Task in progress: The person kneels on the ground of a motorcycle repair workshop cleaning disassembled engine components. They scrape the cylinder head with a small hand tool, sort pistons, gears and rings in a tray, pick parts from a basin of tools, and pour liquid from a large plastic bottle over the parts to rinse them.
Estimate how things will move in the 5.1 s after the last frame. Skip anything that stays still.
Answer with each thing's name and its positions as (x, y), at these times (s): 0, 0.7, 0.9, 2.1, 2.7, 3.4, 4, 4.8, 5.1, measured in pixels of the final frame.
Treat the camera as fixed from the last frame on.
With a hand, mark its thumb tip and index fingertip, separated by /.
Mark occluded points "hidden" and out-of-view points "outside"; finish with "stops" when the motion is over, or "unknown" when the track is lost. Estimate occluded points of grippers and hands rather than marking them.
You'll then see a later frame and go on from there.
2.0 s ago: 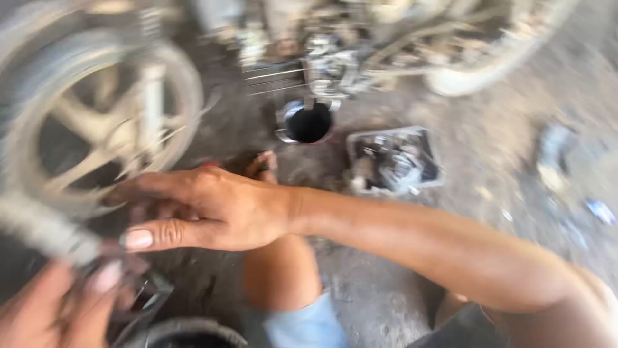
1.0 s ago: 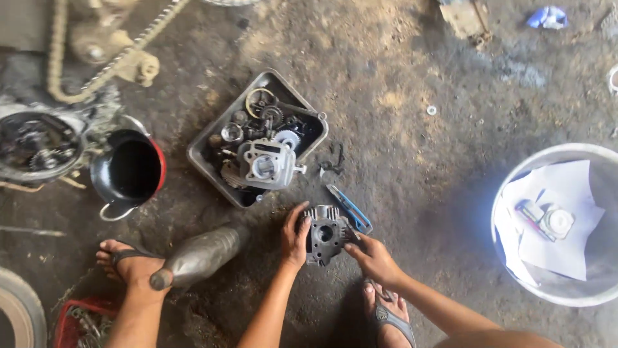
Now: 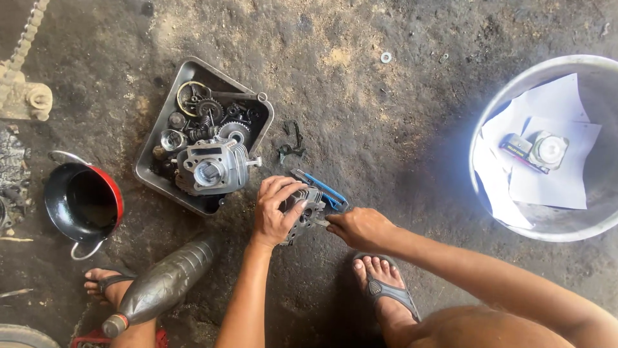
metal scissor blade with loop handle: (348, 226) (358, 216) (357, 207) (351, 200) (352, 203) (353, 221) (337, 238) (353, 240) (345, 233)
left hand: (305, 203)/(302, 186) (310, 205)/(309, 189) (311, 204)/(310, 188) (310, 207)/(309, 191) (311, 211)/(311, 193) (313, 213)/(312, 195) (312, 213)/(311, 196) (307, 210)/(306, 194) (304, 210)/(303, 192)
right hand: (330, 229)/(331, 219) (325, 229)/(338, 226) (333, 217)/(343, 214) (330, 216)/(333, 207) (328, 219)/(331, 216) (327, 226)/(332, 222) (322, 228)/(327, 227) (319, 232)/(315, 246) (321, 232)/(329, 234)

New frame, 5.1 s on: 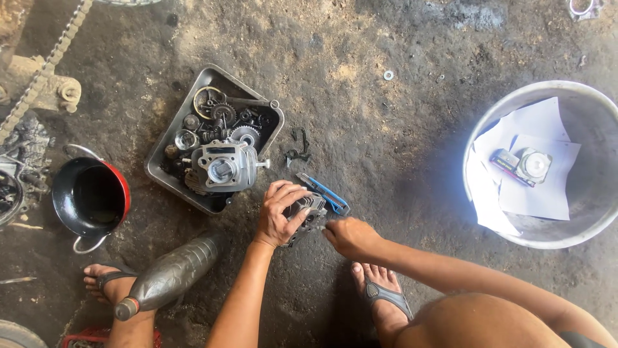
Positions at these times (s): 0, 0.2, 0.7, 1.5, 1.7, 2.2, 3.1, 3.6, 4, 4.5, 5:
finned metal cylinder head: (305, 213) (305, 212) (306, 211) (307, 212) (307, 213) (301, 215) (300, 216) (301, 217) (293, 226) (293, 237) (290, 217)
metal scissor blade with loop handle: (346, 236) (352, 219) (342, 230) (347, 242) (347, 252) (345, 241) (348, 206) (349, 219) (361, 251) (352, 262) (352, 250)
left hand: (308, 211)/(307, 194) (309, 210)/(309, 194) (309, 212)/(309, 195) (312, 216)/(312, 197) (311, 214)/(312, 196) (304, 207)/(305, 192) (307, 208)/(306, 192) (306, 208)/(306, 193) (285, 229)/(277, 208) (301, 235)/(278, 216) (299, 224)/(281, 205)
right hand: (323, 234)/(330, 236) (331, 227)/(326, 219) (319, 230)/(322, 230) (316, 235)/(312, 244) (312, 233)/(312, 244) (313, 233)/(318, 236) (329, 221)/(331, 224) (325, 229)/(329, 227) (331, 248)/(342, 247) (325, 263)/(334, 261) (330, 245)/(332, 242)

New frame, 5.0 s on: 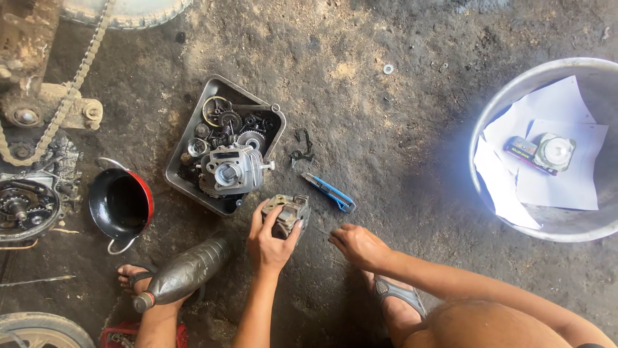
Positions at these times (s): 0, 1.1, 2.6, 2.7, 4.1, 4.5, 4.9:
finned metal cylinder head: (288, 216) (293, 207) (304, 201) (305, 200) (285, 216) (291, 217) (294, 218)
metal scissor blade with loop handle: (353, 246) (337, 231) (339, 225) (340, 223) (343, 238) (341, 235) (338, 228)
left hand: (296, 222)/(279, 205) (295, 204)/(290, 194) (312, 194)/(303, 187) (314, 193)/(304, 187) (282, 210)/(268, 201) (268, 211)/(273, 205) (276, 206)/(277, 202)
right hand: (332, 241)/(335, 238) (321, 229)/(315, 230) (321, 226)/(330, 222) (320, 227)/(324, 225) (325, 235)/(317, 220) stops

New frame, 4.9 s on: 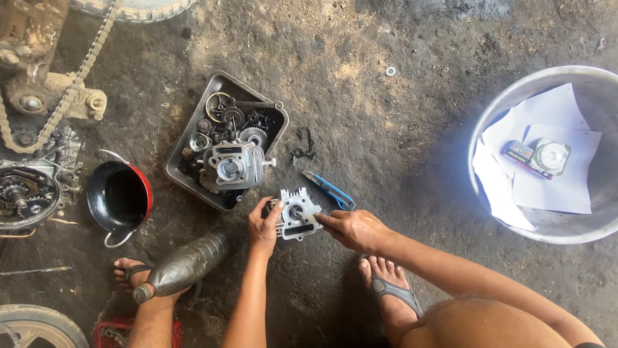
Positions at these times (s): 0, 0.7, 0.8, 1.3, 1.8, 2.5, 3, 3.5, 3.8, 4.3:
finned metal cylinder head: (296, 215) (294, 215) (294, 216) (294, 221) (296, 221) (299, 229) stops
metal scissor blade with loop handle: (340, 225) (337, 227) (340, 235) (340, 232) (341, 230) (343, 253) (351, 247) (355, 251) (353, 246) (355, 242)
left hand: (279, 203)/(280, 199) (279, 201)/(281, 201) (278, 202)/(280, 202) (278, 211)/(277, 206) (280, 212)/(280, 205) (292, 229)/(283, 210) (293, 229)/(283, 211) (291, 225)/(283, 209) (292, 226)/(285, 209) (308, 229)/(299, 209)
right hand: (328, 233)/(318, 217) (327, 231)/(318, 216) (326, 233)/(317, 219) (329, 236)/(317, 222) (327, 235)/(316, 226) (338, 257)/(326, 243) (339, 252)/(326, 237) (342, 254)/(331, 239) (341, 253)/(331, 239) (350, 242)/(338, 234)

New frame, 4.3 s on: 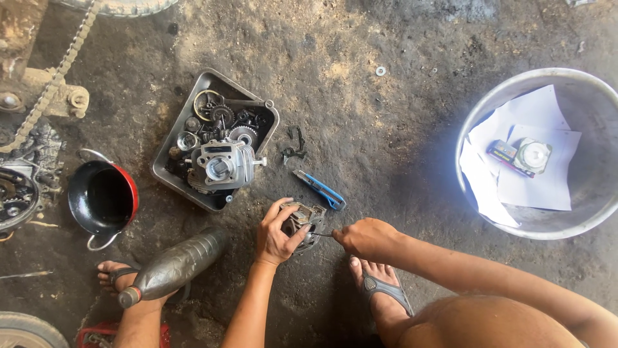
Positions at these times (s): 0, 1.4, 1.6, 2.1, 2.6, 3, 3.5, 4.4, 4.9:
finned metal cylinder head: (301, 225) (301, 206) (301, 207) (302, 206) (301, 204) stops
metal scissor blade with loop handle: (351, 240) (367, 242) (365, 245) (345, 230) (347, 235) (349, 231) (352, 242) stops
left hand: (306, 227)/(296, 207) (309, 224)/(301, 187) (309, 227)/(305, 190) (306, 225)/(307, 191) (307, 225)/(307, 188) (305, 224)/(306, 187) (306, 224)/(305, 186) (304, 219)/(307, 196) (305, 217)/(306, 196)
right hand: (346, 240)/(335, 232) (344, 239)/(346, 234) (338, 246)/(342, 239) (344, 236)/(346, 233) (326, 230)/(329, 234) (336, 231)/(326, 215) (346, 240)/(329, 218) (354, 248)/(330, 220) (336, 241)/(333, 236)

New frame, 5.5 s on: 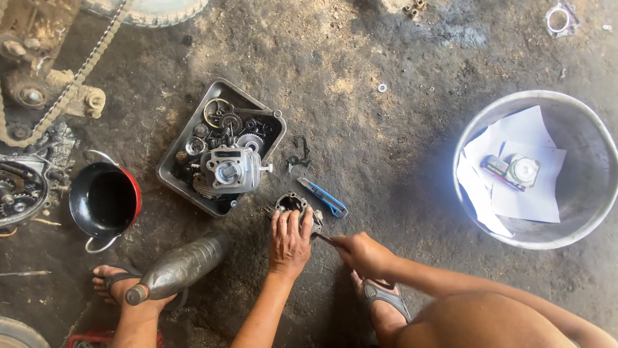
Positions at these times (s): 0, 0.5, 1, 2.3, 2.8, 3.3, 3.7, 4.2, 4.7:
metal scissor blade with loop handle: (354, 256) (353, 262) (348, 266) (339, 269) (341, 266) (349, 244) (339, 223) (359, 208) (373, 240)
left hand: (304, 228)/(306, 207) (303, 229)/(306, 207) (301, 229)/(305, 207) (303, 228)/(306, 205) (303, 226)/(305, 201) (302, 231)/(306, 196) (305, 231)/(306, 194) (306, 230)/(304, 194) (268, 220)/(271, 204)
right hand: (336, 249)/(330, 244) (336, 255)/(333, 252) (337, 254)/(329, 251) (316, 247)/(319, 253) (322, 238)/(326, 250) (320, 236)/(325, 239) (330, 227)/(336, 227) (343, 216)/(349, 215) (355, 248)/(342, 229)

